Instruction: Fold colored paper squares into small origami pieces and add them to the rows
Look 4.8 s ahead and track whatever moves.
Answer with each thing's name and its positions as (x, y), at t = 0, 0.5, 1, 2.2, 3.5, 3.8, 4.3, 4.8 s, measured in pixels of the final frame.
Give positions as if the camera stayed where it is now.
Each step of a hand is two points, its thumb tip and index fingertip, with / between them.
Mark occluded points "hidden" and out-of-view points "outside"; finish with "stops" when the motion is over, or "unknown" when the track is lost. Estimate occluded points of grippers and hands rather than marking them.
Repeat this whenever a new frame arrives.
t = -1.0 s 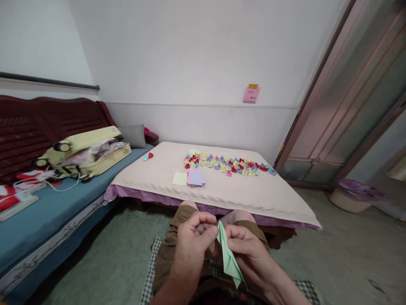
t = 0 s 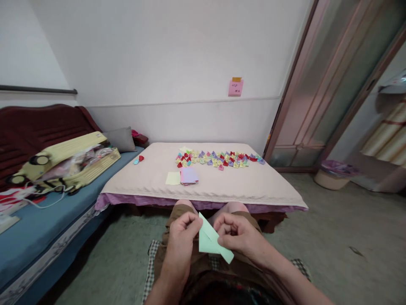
light green origami paper: (211, 239) (212, 235) (217, 225) (206, 223) (207, 228) (211, 231) stops
left hand: (203, 218)/(202, 228) (205, 217)/(204, 228) (215, 223)/(219, 229) (203, 216)/(207, 225) (206, 220)/(203, 220) (204, 216)/(202, 217) (207, 224)/(209, 225) (208, 227)/(214, 229)
right hand: (217, 239)/(217, 233) (220, 235)/(217, 236) (222, 220)/(220, 218) (212, 224)/(207, 220) (209, 227)/(208, 223) (212, 226)/(212, 222) stops

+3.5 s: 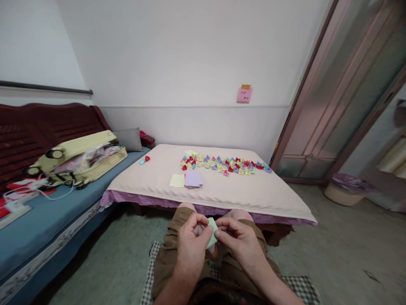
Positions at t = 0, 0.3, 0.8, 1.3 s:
light green origami paper: (212, 232) (217, 236) (217, 239) (218, 239)
left hand: (211, 225)/(209, 224) (210, 220)/(207, 221) (212, 228)/(215, 229) (214, 232)/(219, 234)

